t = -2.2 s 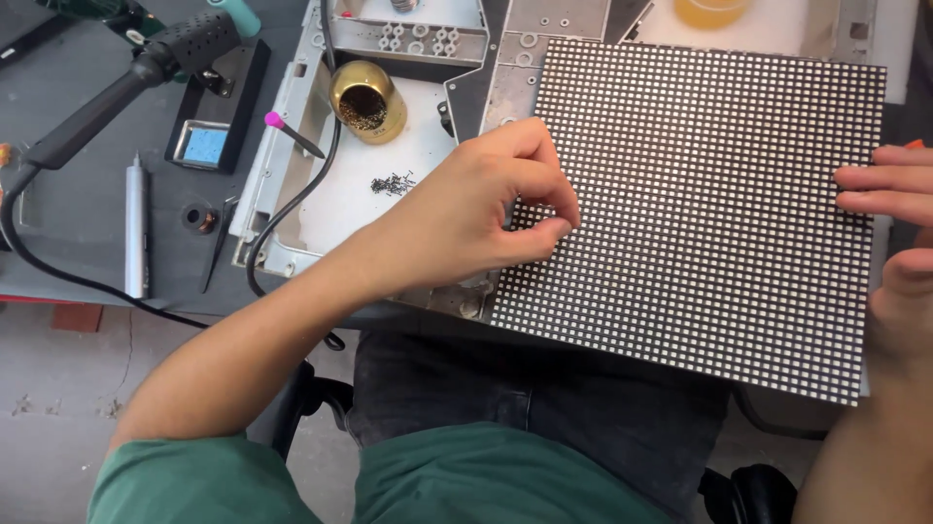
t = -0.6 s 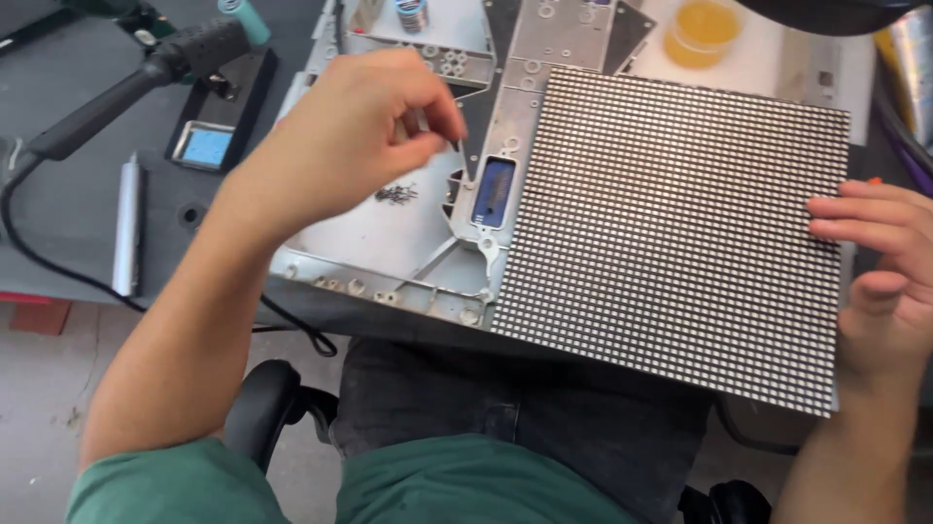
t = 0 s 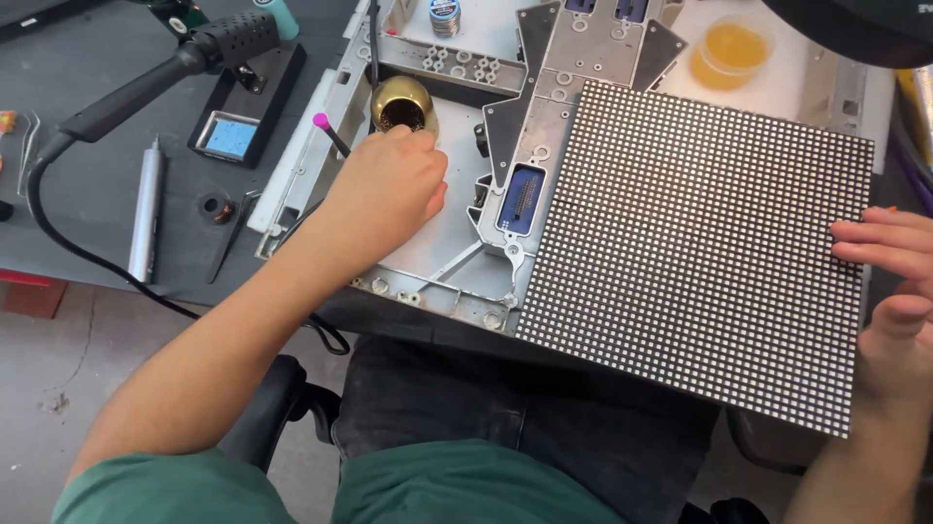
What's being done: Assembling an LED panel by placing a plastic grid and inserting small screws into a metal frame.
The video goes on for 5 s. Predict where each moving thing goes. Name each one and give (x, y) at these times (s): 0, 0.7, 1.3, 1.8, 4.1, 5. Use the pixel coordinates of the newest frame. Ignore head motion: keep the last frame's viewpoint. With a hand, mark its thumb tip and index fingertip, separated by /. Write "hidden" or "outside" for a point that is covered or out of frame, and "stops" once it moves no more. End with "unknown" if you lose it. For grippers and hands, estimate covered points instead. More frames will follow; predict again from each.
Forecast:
left hand: (441, 185)/(414, 192) (651, 256)/(632, 253) (666, 259)/(635, 268) (637, 251)/(622, 280) (427, 171)/(419, 179) (704, 266)/(685, 264)
right hand: (915, 310)/(842, 251) outside/(854, 258) outside/(859, 257) outside/(869, 259) unknown

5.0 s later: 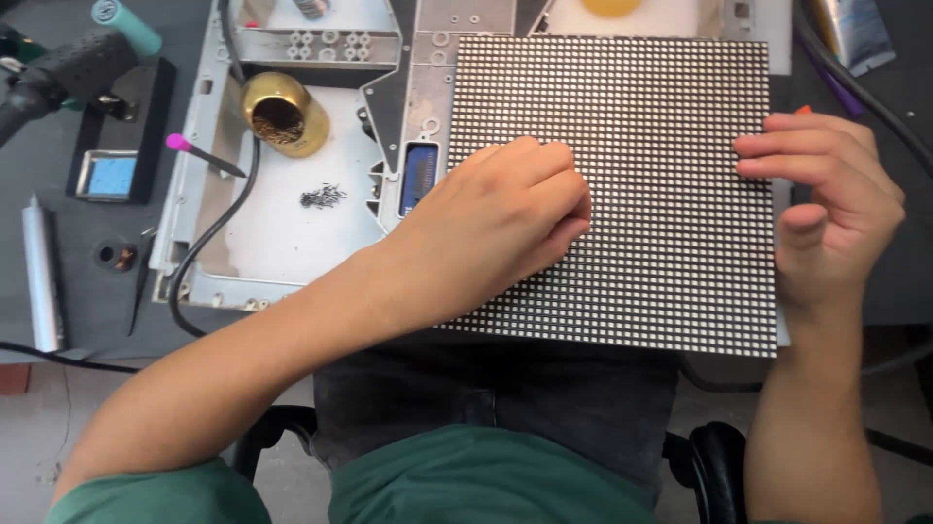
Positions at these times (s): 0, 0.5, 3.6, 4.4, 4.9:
left hand: (580, 217)/(559, 219) (608, 211)/(574, 224) (276, 199)/(269, 188) (273, 193)/(269, 195) (303, 211)/(283, 205)

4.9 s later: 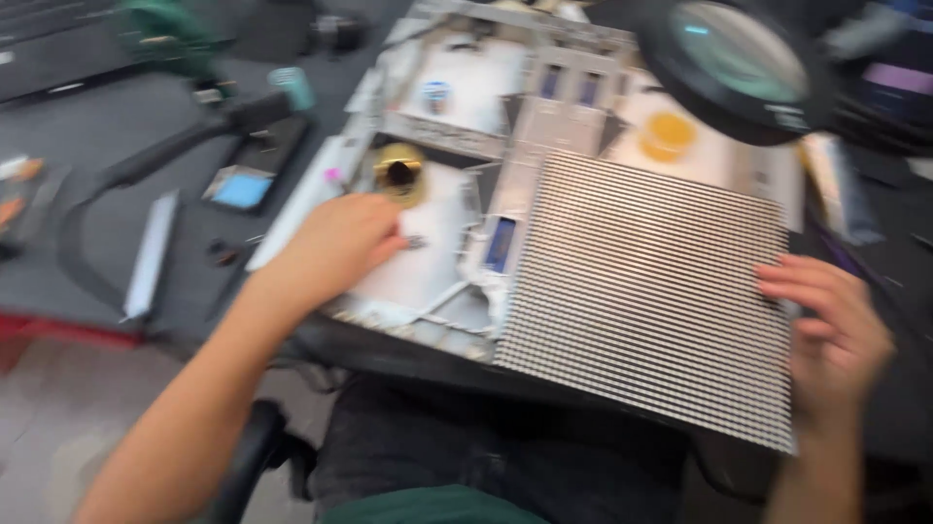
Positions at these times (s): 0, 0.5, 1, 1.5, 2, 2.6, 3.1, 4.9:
small black screw: hidden hidden hidden (420, 235) (492, 292) (524, 313) hidden hidden
left hand: (408, 251)/(392, 243) (397, 242)/(397, 250) (397, 240)/(411, 239) (406, 238)/(408, 241) (482, 291)/(486, 283) (509, 317)/(514, 307) (500, 308)/(523, 316) (395, 231)/(385, 239)

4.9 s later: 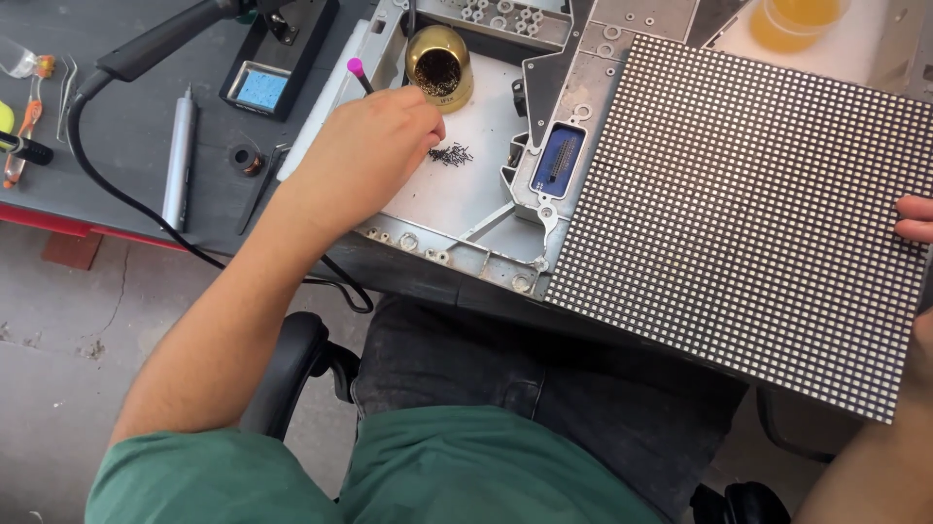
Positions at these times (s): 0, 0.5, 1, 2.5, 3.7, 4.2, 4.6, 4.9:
small black screw: hidden (464, 140) (633, 265) hidden hidden hidden hidden hidden
small black screw: hidden hidden hidden hidden hidden hidden (479, 104) (609, 209)
left hand: (430, 138)/(419, 147) (457, 147)/(449, 149) (623, 260)/(617, 261) (457, 133)/(473, 123) (449, 144)/(438, 143) (440, 127)/(431, 129) (466, 116)/(459, 113) (591, 209)/(620, 201)

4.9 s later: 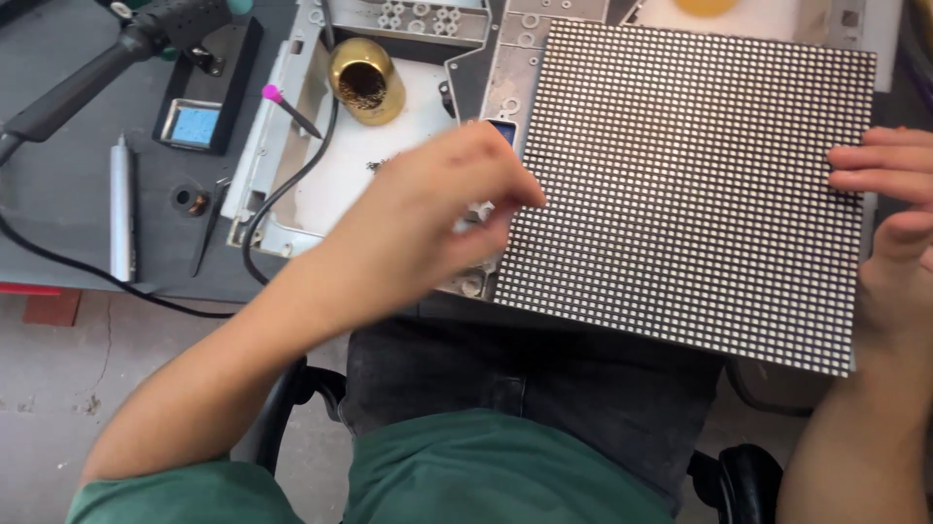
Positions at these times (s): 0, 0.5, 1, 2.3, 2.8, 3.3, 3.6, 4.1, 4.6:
left hand: (508, 208)/(532, 196) (574, 262)/(615, 277) (625, 257)/(638, 301) (386, 136)/(389, 138) (392, 147)/(377, 157) (394, 129)/(384, 130) (559, 193)/(562, 185) (663, 272)/(652, 276) (666, 258)/(656, 277)
right hand: (918, 229)/(842, 179) outside/(848, 187) outside/(852, 188) (911, 212)/(838, 177) unknown

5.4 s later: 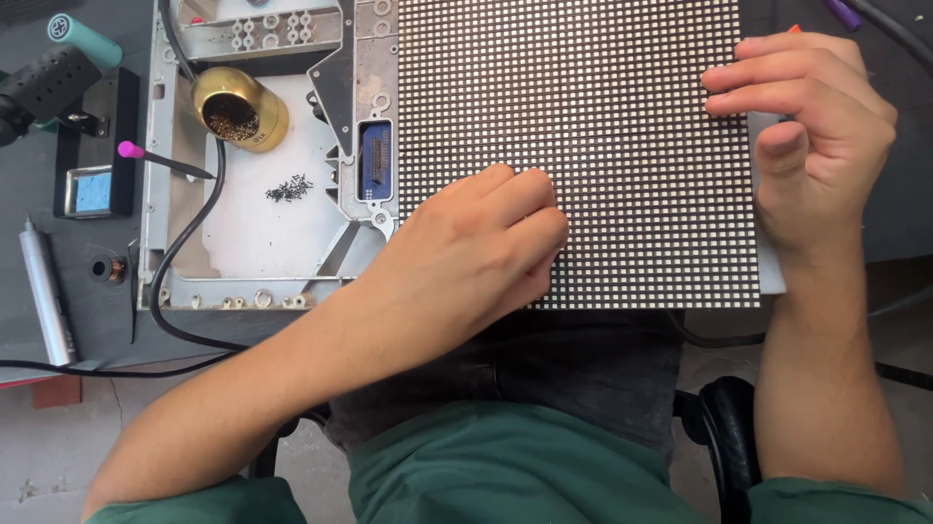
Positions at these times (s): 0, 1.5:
left hand: (536, 243)/(526, 254) (386, 371)/(407, 361)
right hand: (785, 127)/(717, 111) outside/(517, 480)

